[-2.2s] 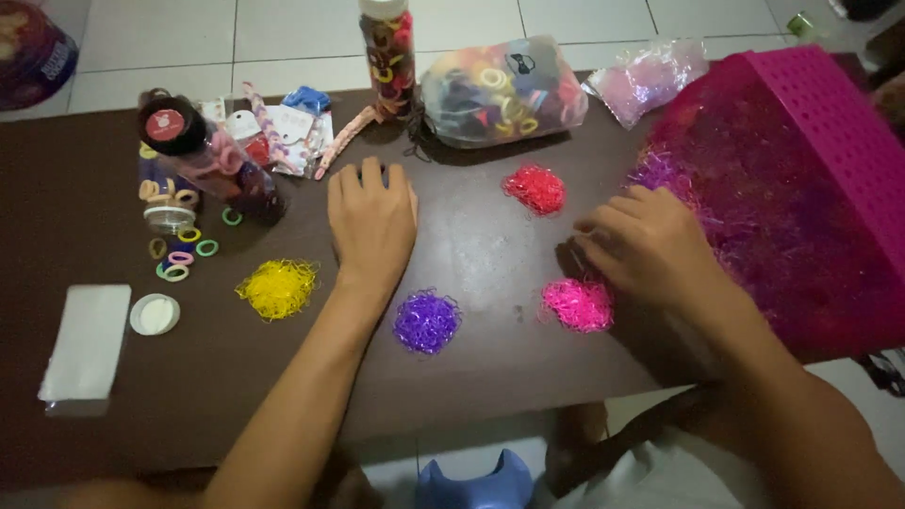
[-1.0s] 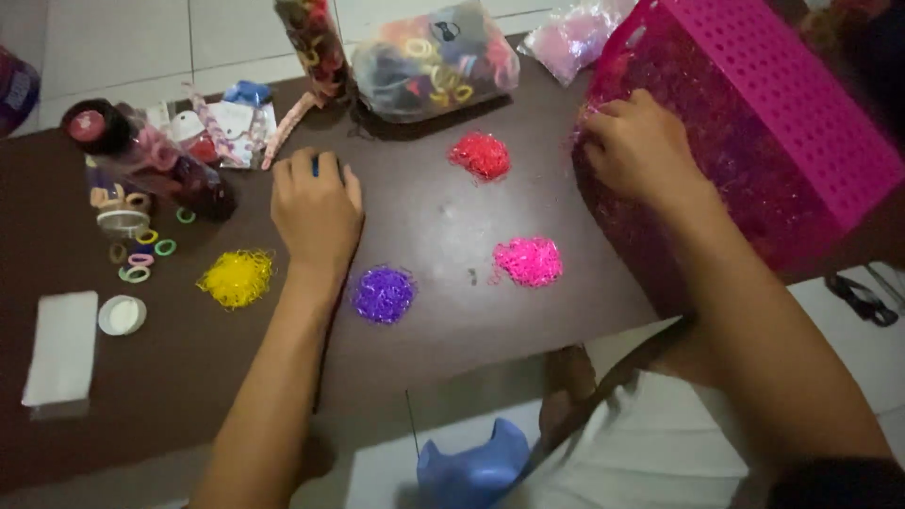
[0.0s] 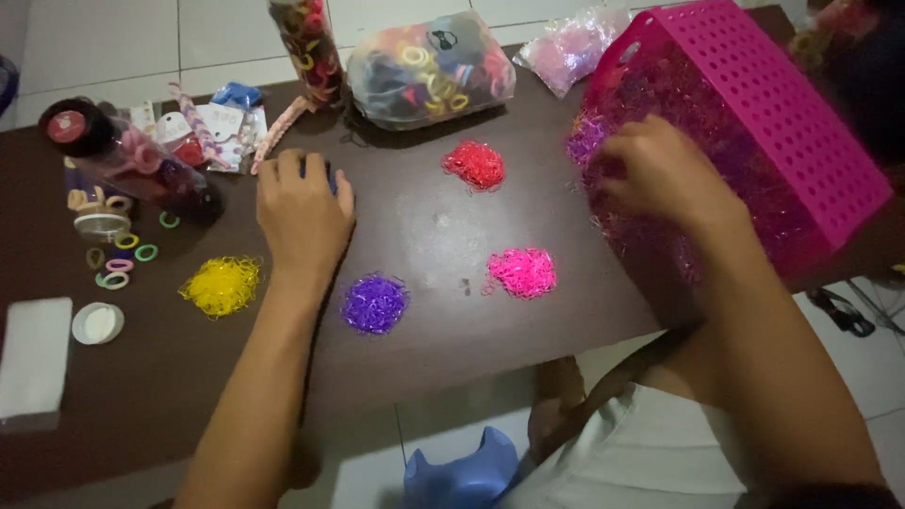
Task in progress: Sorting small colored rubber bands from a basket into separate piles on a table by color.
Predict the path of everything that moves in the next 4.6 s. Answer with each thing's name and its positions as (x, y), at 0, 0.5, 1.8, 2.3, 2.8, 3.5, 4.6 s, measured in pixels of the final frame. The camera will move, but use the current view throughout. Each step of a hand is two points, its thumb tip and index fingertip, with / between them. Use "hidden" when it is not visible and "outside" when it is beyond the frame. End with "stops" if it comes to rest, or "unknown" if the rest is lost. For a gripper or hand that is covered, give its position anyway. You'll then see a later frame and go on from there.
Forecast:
left hand: (333, 176)/(319, 169) (332, 174)/(320, 167) (332, 177)/(319, 168) (331, 176)/(319, 170) (332, 175)/(319, 167) (331, 165)/(315, 142) (387, 186)/(391, 173)
right hand: (603, 190)/(603, 167) (610, 180)/(612, 165) (609, 156)/(600, 144) (593, 164)/(593, 155) (562, 186)/(568, 178) (540, 175)/(552, 166) (507, 211)/(495, 199)

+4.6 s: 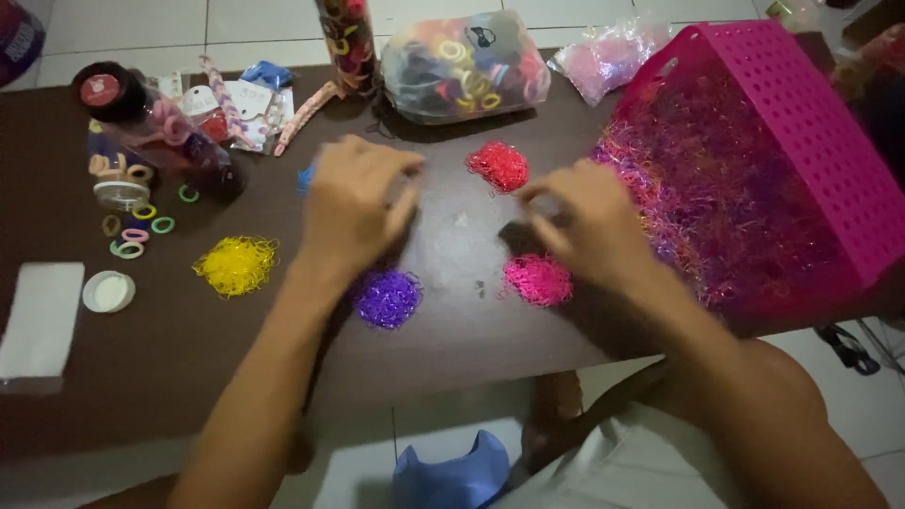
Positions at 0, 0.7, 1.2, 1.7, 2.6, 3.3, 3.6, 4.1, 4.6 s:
left hand: (414, 179)/(421, 166) (341, 163)/(340, 148) (341, 163)/(338, 145) (352, 162)/(338, 131) (381, 168)/(345, 130) (376, 166)/(343, 127) stops
right hand: (532, 216)/(522, 203) (587, 160)/(600, 148) (599, 151)/(604, 143) (578, 178)/(579, 170) (534, 169)/(532, 155) (497, 287)/(501, 287) (546, 241)/(535, 231) (496, 283)/(536, 263) (562, 242)/(551, 240)

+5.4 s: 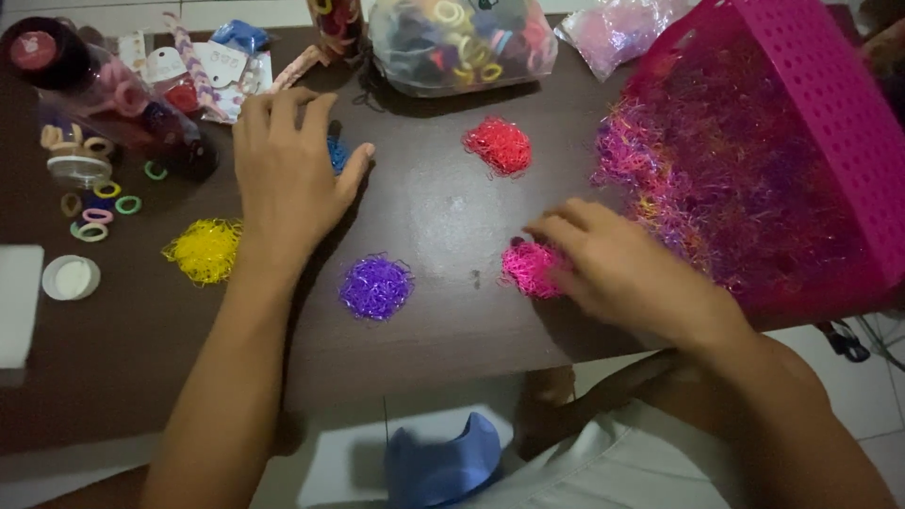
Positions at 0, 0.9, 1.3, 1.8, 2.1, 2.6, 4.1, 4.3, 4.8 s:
pile of pink rubber bands: (533, 267) (522, 269) (516, 263) (517, 268) (513, 259) (529, 268) (539, 269) stops
right hand: (552, 271)/(527, 223) (509, 245)/(498, 234) (494, 271)/(496, 238) (497, 241)/(499, 220) (493, 258)/(497, 245) (504, 234)/(499, 229) (543, 159)/(548, 141) (560, 145)/(548, 124) (471, 276)/(480, 234)

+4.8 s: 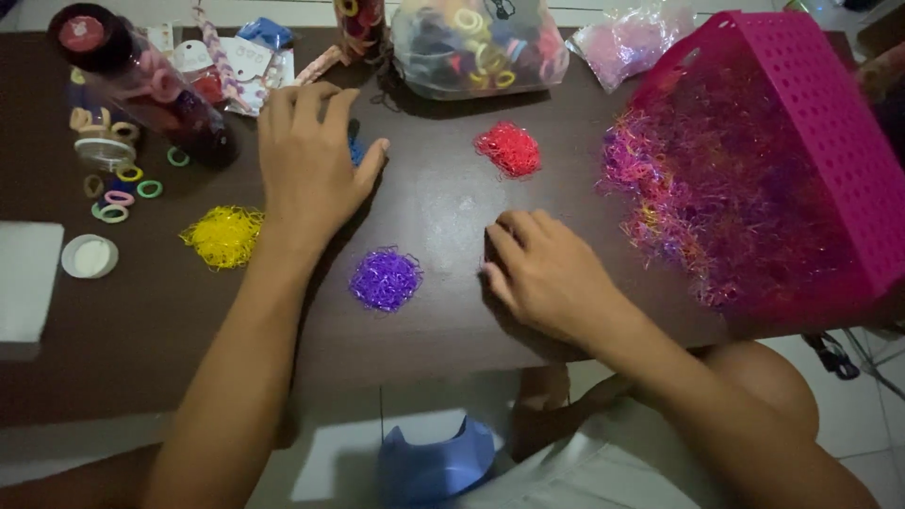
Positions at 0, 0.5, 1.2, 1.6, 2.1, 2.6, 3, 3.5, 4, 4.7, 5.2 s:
pile of pink rubber bands: (544, 267) (544, 267) (523, 266) (530, 271) (539, 277) stops
small purple rubber band: hidden hidden hidden hidden hidden (577, 205) (517, 263) (462, 287) (441, 347) (386, 269) hidden
left hand: (382, 141)/(351, 92) (379, 142)/(350, 90) (382, 144)/(350, 95) (418, 152)/(397, 103) (446, 217)/(434, 213) (464, 225)/(462, 209) (524, 263)/(501, 258) (454, 305)/(442, 291) (442, 349)/(415, 343) (388, 278)/(373, 268) (381, 290)/(372, 276)
right hand: (480, 271)/(489, 231) (487, 278)/(487, 279) (537, 268)/(541, 267) (519, 265)/(524, 271) (642, 206)/(633, 191) (581, 212)/(584, 202) (516, 265)/(501, 267) (481, 287)/(469, 287) (440, 352)/(441, 369) (613, 207)/(613, 197) (605, 205)/(611, 195)

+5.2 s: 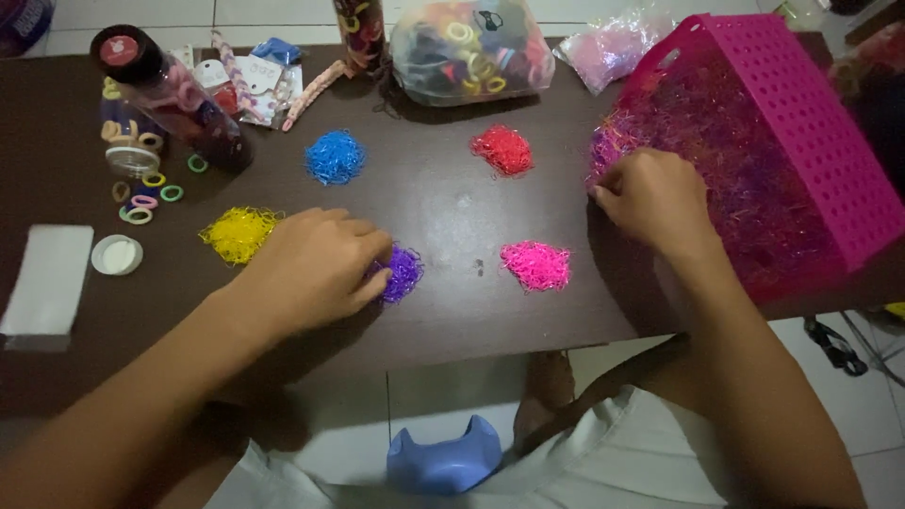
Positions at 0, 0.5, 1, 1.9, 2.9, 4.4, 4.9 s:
small yellow rubber band: hidden hidden (563, 202) (366, 246) (276, 218) hidden hidden
small pink rubber band: hidden hidden (563, 202) (463, 291) (491, 261) (484, 281) (660, 142)
left hand: (390, 273)/(381, 263) (383, 282)/(376, 261) (413, 281)/(411, 249) (356, 262)/(350, 265) (273, 219)/(273, 205) (279, 219)/(263, 210) (281, 225)/(257, 207)
right hand: (599, 197)/(604, 188) (608, 195)/(624, 192) (569, 206)/(558, 203) (472, 295)/(460, 288) (498, 270)/(491, 264) (495, 285)/(488, 279) (672, 147)/(661, 141)

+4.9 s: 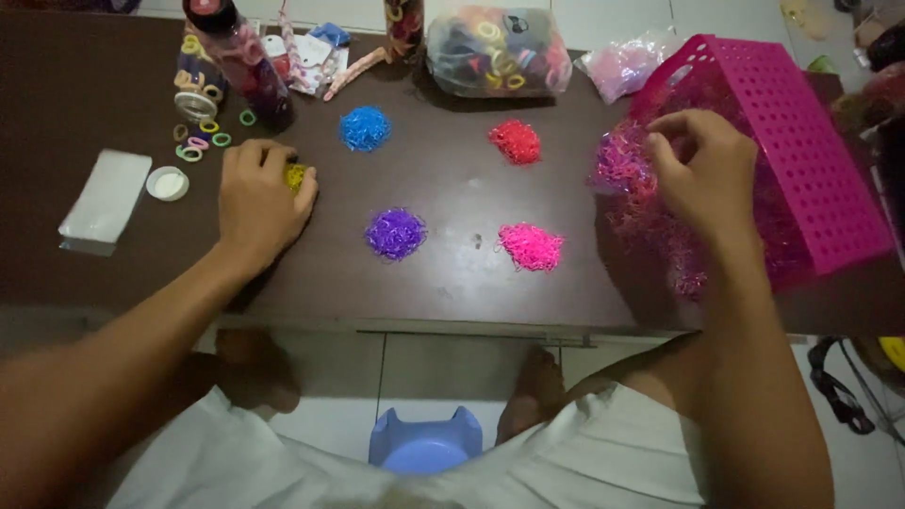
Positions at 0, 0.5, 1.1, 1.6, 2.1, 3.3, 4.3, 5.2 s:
left hand: (308, 171)/(290, 152) (335, 176)/(344, 174) (361, 171)/(358, 173) (362, 171)/(358, 173) (360, 171)/(358, 173) (349, 123)/(347, 114) (352, 130)/(351, 112) (435, 244)/(443, 205)
right hand: (657, 138)/(649, 132) (643, 140)/(633, 136) (622, 123)/(623, 117) (630, 131)/(633, 118) (627, 130)/(625, 119) (563, 179)/(554, 152) (601, 173)/(604, 162) (540, 132)/(537, 128)

